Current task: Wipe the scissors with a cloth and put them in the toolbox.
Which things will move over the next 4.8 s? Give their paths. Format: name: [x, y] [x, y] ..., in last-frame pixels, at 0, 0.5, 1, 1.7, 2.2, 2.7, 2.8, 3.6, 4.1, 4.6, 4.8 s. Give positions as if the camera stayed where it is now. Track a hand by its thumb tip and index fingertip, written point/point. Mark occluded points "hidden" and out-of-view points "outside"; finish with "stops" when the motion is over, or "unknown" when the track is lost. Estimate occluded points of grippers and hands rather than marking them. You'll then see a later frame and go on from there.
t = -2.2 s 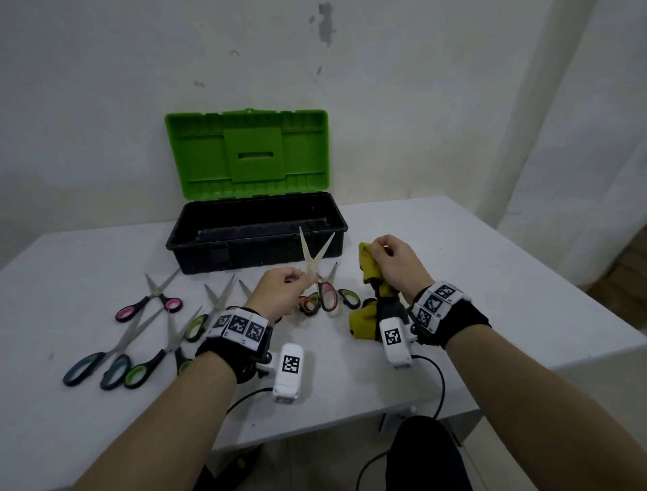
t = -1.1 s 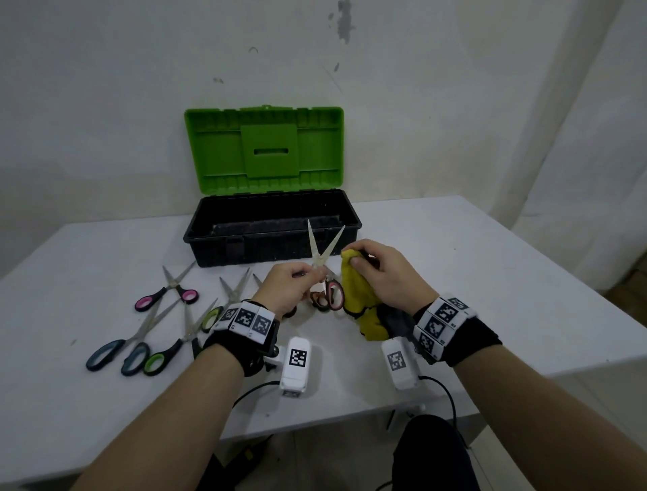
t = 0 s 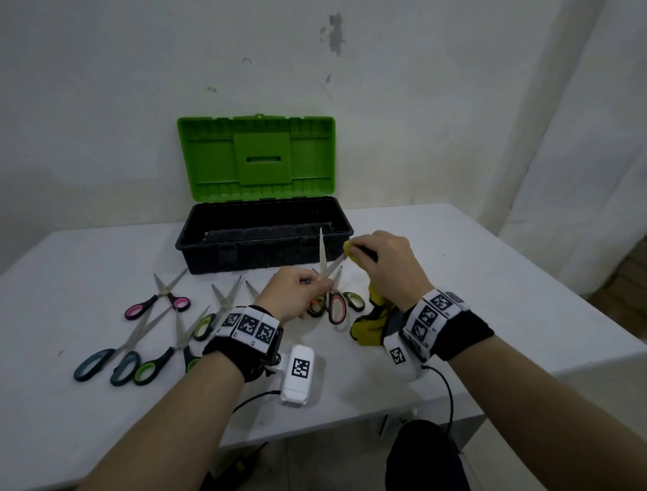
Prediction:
yellow and black cloth: [376, 304] [369, 319] [358, 314] [381, 303] [379, 311] [359, 312] [358, 312] [353, 314] [354, 316] [366, 293] [364, 323]
left hand: [332, 278]/[329, 293] [334, 277]/[326, 293] [335, 282]/[327, 296] [332, 284]/[329, 295] [328, 291]/[322, 299] [315, 285]/[322, 282] [315, 282]/[322, 278] [316, 269]/[314, 265] [311, 258]/[318, 271] [310, 261]/[312, 275] [316, 263]/[317, 279]
right hand: [352, 247]/[347, 245] [335, 267]/[330, 265] [338, 265]/[334, 264] [365, 244]/[358, 243] [361, 250]/[354, 250] [340, 263]/[335, 261] [337, 265]/[334, 261] [329, 267]/[324, 262] [323, 269]/[318, 264] [354, 240]/[349, 237] [331, 272]/[327, 270]

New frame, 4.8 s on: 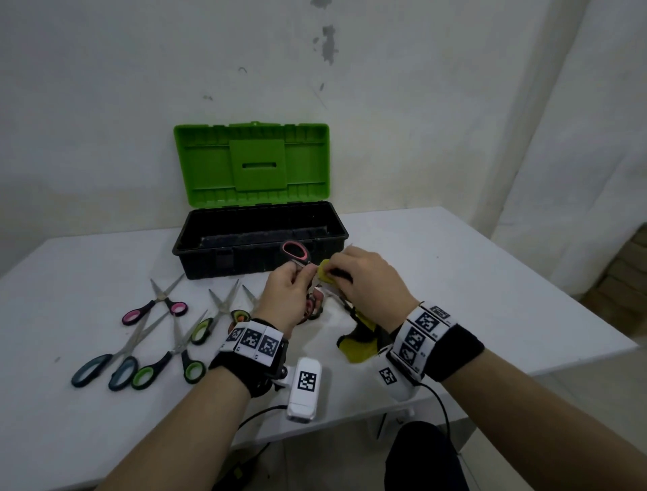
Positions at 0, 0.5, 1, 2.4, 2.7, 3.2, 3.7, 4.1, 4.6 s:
yellow and black cloth: [360, 324] [367, 308] [374, 302] [342, 327] [346, 332] [341, 327] [344, 328] [350, 334] [359, 340]
left hand: [312, 266]/[314, 281] [314, 268]/[313, 283] [312, 267]/[322, 275] [293, 254]/[308, 263] [301, 259]/[317, 272] [293, 256]/[312, 264] [291, 251]/[310, 261] [290, 250]/[306, 262] [281, 256]/[300, 262]
right hand: [327, 275]/[323, 272] [355, 249]/[350, 248] [361, 249]/[355, 245] [311, 281]/[302, 271] [308, 278]/[311, 275] [311, 275]/[318, 277] [310, 274]/[315, 276] [313, 286]/[310, 282] [315, 294]/[310, 289]

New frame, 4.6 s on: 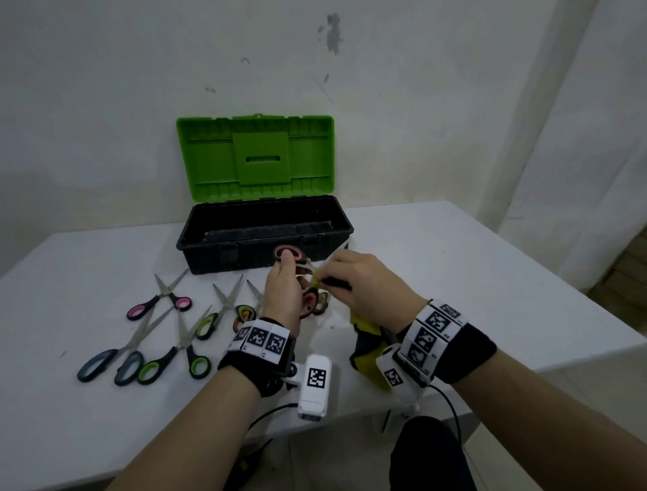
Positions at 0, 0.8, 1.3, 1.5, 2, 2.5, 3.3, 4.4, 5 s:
red and black handled scissors: [311, 274] [315, 277] [318, 279] [318, 277] [326, 279] [320, 267] [318, 277] [322, 276] [316, 274]
yellow and black cloth: [366, 336] [356, 334] [370, 337] [366, 336] [373, 324] [367, 338] [360, 334] [363, 332] [393, 312]
left hand: [286, 251]/[305, 257] [297, 245]/[316, 254] [290, 250]/[305, 256] [297, 248]/[313, 255] [295, 252]/[309, 257] [285, 241]/[306, 249] [295, 248]/[318, 249] [296, 247]/[316, 238] [283, 250]/[308, 260]
right hand: [321, 289]/[316, 284] [320, 283]/[316, 281] [328, 283]/[328, 284] [322, 278]/[321, 277] [345, 259]/[346, 262] [326, 275]/[326, 274] [325, 273]/[329, 275] [330, 273]/[330, 274] [388, 239]/[385, 240]

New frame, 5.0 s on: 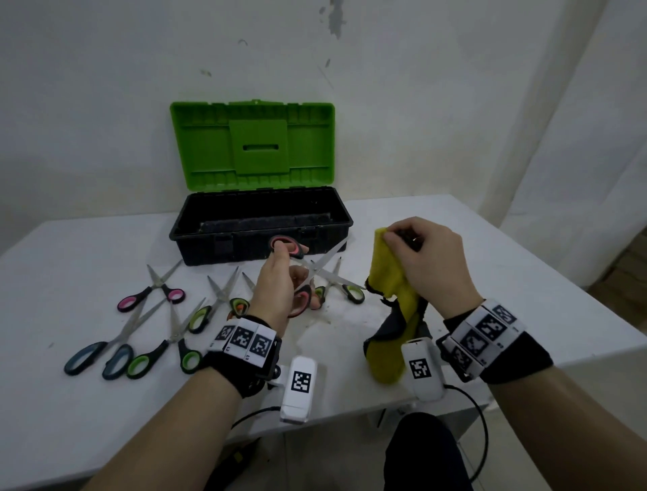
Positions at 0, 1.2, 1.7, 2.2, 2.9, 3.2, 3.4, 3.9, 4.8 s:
red and black handled scissors: [313, 267] [317, 261] [327, 265] [335, 269] [335, 266] [331, 265] [333, 268] [334, 271] [331, 273]
yellow and black cloth: [392, 308] [390, 315] [382, 322] [378, 329] [375, 331] [379, 326] [382, 321] [390, 311] [393, 312]
left hand: [279, 242]/[305, 252] [319, 275]/[311, 249] [326, 270]/[322, 266] [339, 270]/[332, 266] [339, 274]/[332, 271] [332, 268]/[325, 266] [333, 273]/[326, 271] [332, 276]/[325, 272] [332, 280]/[327, 276]
right hand: [389, 232]/[386, 233] [376, 248]/[375, 239] [350, 259]/[357, 255] [343, 267]/[343, 260] [341, 262]/[338, 261] [344, 259]/[340, 259] [355, 250]/[351, 249] [375, 236]/[371, 234] [377, 239]/[376, 243]

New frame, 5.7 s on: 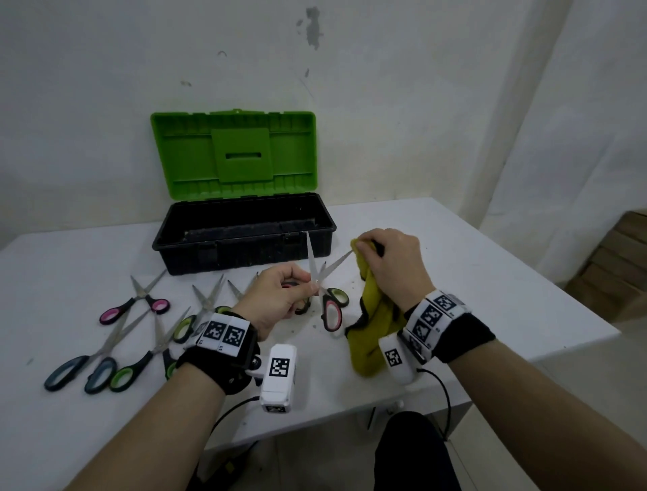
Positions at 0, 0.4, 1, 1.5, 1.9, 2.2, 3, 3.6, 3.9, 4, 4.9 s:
red and black handled scissors: [317, 280] [316, 281] [315, 276] [312, 266] [301, 263] [301, 268] [309, 271] [315, 274] stops
yellow and black cloth: [372, 312] [368, 319] [360, 322] [345, 309] [341, 309] [366, 309] [355, 312] [367, 313] stops
left hand: [316, 285]/[310, 280] [316, 287]/[309, 281] [305, 282]/[309, 276] [308, 267]/[307, 255] [294, 249]/[302, 258] [295, 256]/[302, 268] [304, 258]/[308, 271] [311, 262]/[310, 276] [308, 267]/[307, 281] [303, 265]/[305, 279] [304, 266]/[311, 273]
right hand: [359, 241]/[357, 242] [344, 254]/[343, 256] [321, 267]/[321, 268] [321, 248]/[320, 249] [319, 253]/[317, 254] [345, 238]/[347, 233] [332, 244]/[328, 241] [343, 242]/[340, 243] [353, 242]/[348, 246] [347, 244]/[345, 245] [344, 250]/[338, 249]

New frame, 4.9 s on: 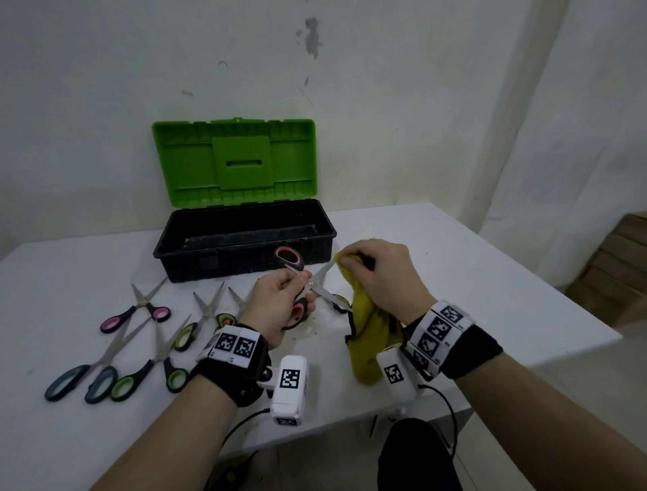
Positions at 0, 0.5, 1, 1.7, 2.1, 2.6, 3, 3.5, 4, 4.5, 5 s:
red and black handled scissors: [312, 283] [299, 282] [291, 284] [296, 289] [297, 279] [296, 281] [301, 280] [300, 280] [304, 286] [302, 280] [304, 279]
yellow and black cloth: [370, 320] [378, 316] [329, 330] [332, 336] [341, 334] [335, 333] [338, 334] [343, 343] [349, 345] [344, 344] [351, 340]
left hand: [305, 273]/[312, 280] [285, 255]/[299, 275] [267, 259]/[286, 267] [270, 257]/[290, 265] [259, 251]/[276, 254] [272, 254]/[291, 261] [272, 250]/[292, 257] [274, 249]/[293, 256] [271, 257]/[279, 252] [271, 248]/[290, 255] [264, 252]/[286, 260]
right hand: [344, 257]/[339, 256] [359, 246]/[357, 246] [295, 280]/[291, 276] [302, 282]/[298, 282] [312, 274]/[307, 274] [302, 275]/[298, 272] [311, 277]/[307, 275] [314, 291]/[306, 286] [325, 293]/[311, 292] [319, 291]/[307, 289] [329, 283]/[318, 279]

